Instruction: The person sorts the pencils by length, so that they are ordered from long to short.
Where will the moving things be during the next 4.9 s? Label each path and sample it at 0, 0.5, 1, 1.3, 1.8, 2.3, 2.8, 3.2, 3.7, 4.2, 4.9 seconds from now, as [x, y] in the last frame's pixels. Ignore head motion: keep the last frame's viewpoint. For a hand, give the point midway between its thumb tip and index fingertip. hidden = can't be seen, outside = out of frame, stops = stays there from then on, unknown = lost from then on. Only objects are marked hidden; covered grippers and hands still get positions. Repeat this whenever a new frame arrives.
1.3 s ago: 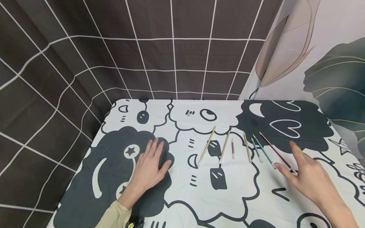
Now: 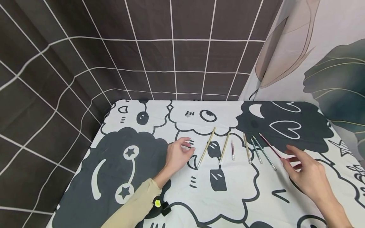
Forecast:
left hand: [195, 144] [201, 144] [204, 146] [205, 146] [207, 147] [208, 148] [207, 148] [206, 149] [207, 152] [207, 150] [205, 149]

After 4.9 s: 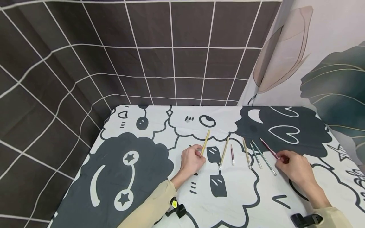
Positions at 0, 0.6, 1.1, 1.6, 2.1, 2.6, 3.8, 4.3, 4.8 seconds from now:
long yellow pencil: [204, 149] [202, 149] [202, 149] [199, 149] [195, 148] [190, 148] [171, 150] [168, 151] [168, 151]
long red pencil: [277, 157] [277, 156] [271, 154] [262, 153] [253, 152] [240, 152] [203, 151] [192, 154] [187, 153]
left hand: [205, 154] [204, 153] [203, 153] [200, 152] [197, 151] [192, 151] [173, 152] [170, 153] [170, 153]
right hand: [284, 161] [282, 158] [277, 155] [267, 154] [258, 152] [244, 152] [207, 153] [195, 154] [190, 154]

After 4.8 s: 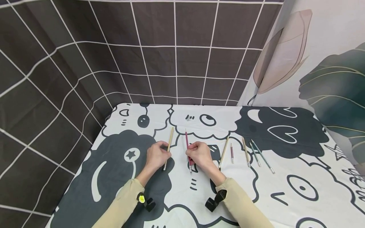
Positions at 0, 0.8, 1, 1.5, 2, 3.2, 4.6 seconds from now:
long red pencil: [188, 151] [182, 150] [180, 150] [179, 150] [178, 150] stops
right hand: [191, 152] [186, 151] [184, 151] [182, 152] [181, 153] [178, 152] [178, 153]

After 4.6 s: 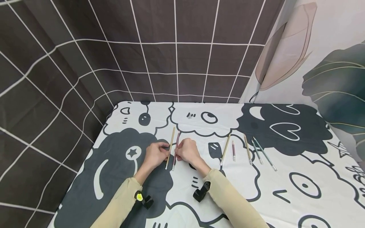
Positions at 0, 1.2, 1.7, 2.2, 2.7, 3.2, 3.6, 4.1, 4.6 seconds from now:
long red pencil: [176, 151] [185, 151] stops
left hand: [171, 150] [170, 149] [173, 148] [189, 147] [204, 148] [211, 150] [217, 150] [221, 149] [224, 150]
right hand: [179, 151] [187, 149] [197, 149] [207, 147] [223, 145] [239, 143] [247, 144] [252, 146] [258, 147]

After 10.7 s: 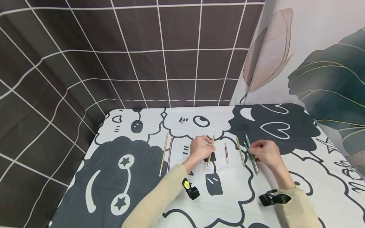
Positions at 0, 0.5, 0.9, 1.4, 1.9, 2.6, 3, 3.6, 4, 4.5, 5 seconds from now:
yellow pencil: [211, 151] [205, 152] [202, 152] [198, 152] [195, 152] [189, 152] [186, 153] [183, 154] [180, 155] [177, 156] [175, 157]
long green pencil: [252, 153] [241, 153] [234, 153] [227, 152] [222, 153] [215, 154] [211, 154] [204, 155] [200, 156] [194, 157] [191, 158]
left hand: [215, 148] [209, 147] [206, 147] [201, 147] [198, 147] [192, 148] [190, 148] [187, 150] [184, 151] [181, 152] [178, 154]
right hand: [255, 150] [244, 150] [237, 149] [230, 148] [225, 147] [218, 148] [214, 148] [207, 150] [203, 151] [198, 153] [194, 154]

